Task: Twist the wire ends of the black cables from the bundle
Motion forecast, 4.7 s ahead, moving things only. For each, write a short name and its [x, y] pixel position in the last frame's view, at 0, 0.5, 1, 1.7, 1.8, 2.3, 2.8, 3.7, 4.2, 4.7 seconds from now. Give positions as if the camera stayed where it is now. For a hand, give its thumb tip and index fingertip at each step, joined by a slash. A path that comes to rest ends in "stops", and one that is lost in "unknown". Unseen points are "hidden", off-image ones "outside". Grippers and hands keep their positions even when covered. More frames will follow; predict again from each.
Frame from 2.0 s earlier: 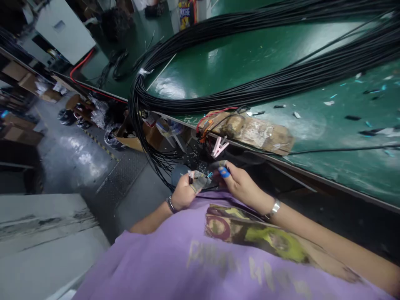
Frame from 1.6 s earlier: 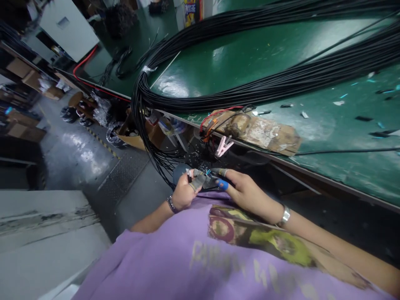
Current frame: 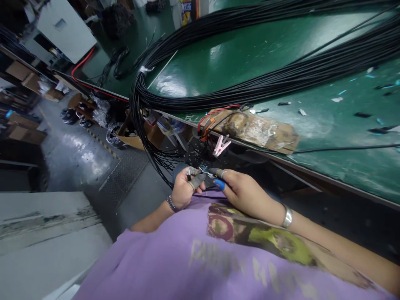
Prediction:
black cable ends with exposed wires: [205, 172] [205, 175] [204, 176] [205, 175] [205, 175] [205, 176] [206, 180] [208, 181] [210, 182] [207, 178]
left hand: [206, 174]/[199, 178] [209, 177]/[202, 178] [212, 179]/[201, 178] [209, 179]/[202, 179] [208, 179]/[202, 179] [205, 180]/[203, 179] [210, 182]/[202, 188] [214, 186]/[205, 193] [214, 187]/[211, 188] [211, 179]/[203, 184]
right hand: [217, 181]/[216, 186] [218, 181]/[215, 186] [213, 181]/[205, 187] [213, 180]/[206, 186] [214, 181]/[208, 186] [210, 180]/[211, 189] [211, 182]/[212, 193] [212, 178]/[215, 183] [211, 175]/[219, 182] [212, 176]/[215, 179]

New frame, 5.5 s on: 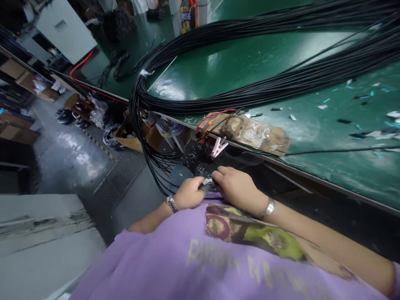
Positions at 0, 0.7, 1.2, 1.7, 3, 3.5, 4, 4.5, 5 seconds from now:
black cable ends with exposed wires: [207, 181] [208, 191] [214, 184] [214, 180] [213, 182] [213, 185] [213, 185] [214, 184] [204, 183]
left hand: [212, 188]/[203, 191] [216, 192]/[206, 192] [213, 184]/[204, 189] [217, 182]/[209, 189] [217, 184]/[205, 189] [217, 187]/[205, 191] [218, 188]/[206, 190] [217, 185]/[206, 188] [206, 181]/[197, 185]
right hand: [221, 180]/[219, 183] [223, 170]/[230, 178] [220, 184]/[227, 186] [218, 180]/[224, 185] [219, 178]/[222, 184] [222, 186]/[221, 189] [232, 187]/[225, 189] [220, 181]/[223, 185] [229, 171]/[240, 177]

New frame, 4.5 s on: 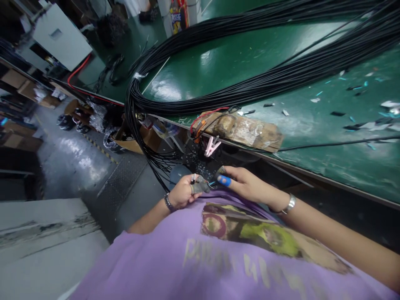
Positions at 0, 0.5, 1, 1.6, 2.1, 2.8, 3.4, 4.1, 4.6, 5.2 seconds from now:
black cable ends with exposed wires: [209, 183] [199, 183] [204, 180] [203, 179] [203, 182] [202, 183] [202, 185] [202, 185] stops
left hand: [211, 184]/[202, 188] [201, 181]/[193, 185] [204, 181]/[196, 185] [205, 183]/[199, 186] [203, 182]/[198, 185] [199, 183]/[195, 185] [202, 188]/[196, 187] [198, 187]/[195, 187] [203, 191]/[198, 191] [203, 188]/[199, 191]
right hand: [215, 180]/[219, 184] [224, 169]/[235, 175] [207, 176]/[211, 182] [205, 180]/[212, 182] [206, 182]/[211, 183] [208, 189]/[210, 196] [206, 191]/[210, 199] [207, 190]/[216, 200] [207, 185]/[207, 188] [216, 192]/[210, 193]

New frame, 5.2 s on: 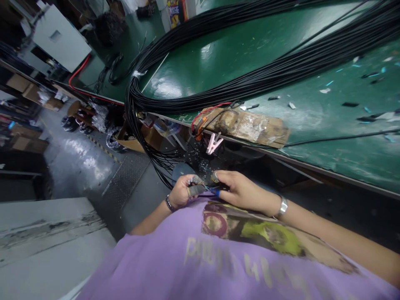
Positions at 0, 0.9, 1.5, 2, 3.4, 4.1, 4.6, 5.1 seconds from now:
left hand: [206, 187]/[202, 189] [208, 193]/[201, 190] [209, 193]/[200, 191] [206, 189]/[200, 190] [209, 185]/[200, 187] [210, 185]/[201, 189] [201, 185]/[195, 188] [213, 195]/[201, 191]
right hand: [219, 190]/[213, 192] [211, 182]/[213, 185] [204, 187]/[213, 186] [201, 185]/[212, 187] [216, 183]/[213, 184] [208, 183]/[214, 186] [221, 165]/[232, 172] [208, 184]/[209, 180]

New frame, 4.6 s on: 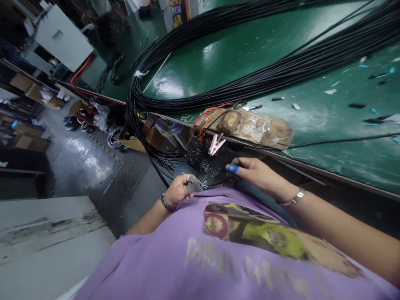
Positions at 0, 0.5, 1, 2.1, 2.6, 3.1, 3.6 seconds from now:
left hand: [203, 185]/[197, 188] [214, 196]/[203, 192] [211, 201]/[201, 195] [211, 192]/[201, 189] [211, 194]/[202, 190] stops
right hand: [223, 166]/[234, 173] [209, 185]/[210, 181] [206, 191]/[208, 184] [209, 175]/[213, 173] [205, 184]/[209, 177] stops

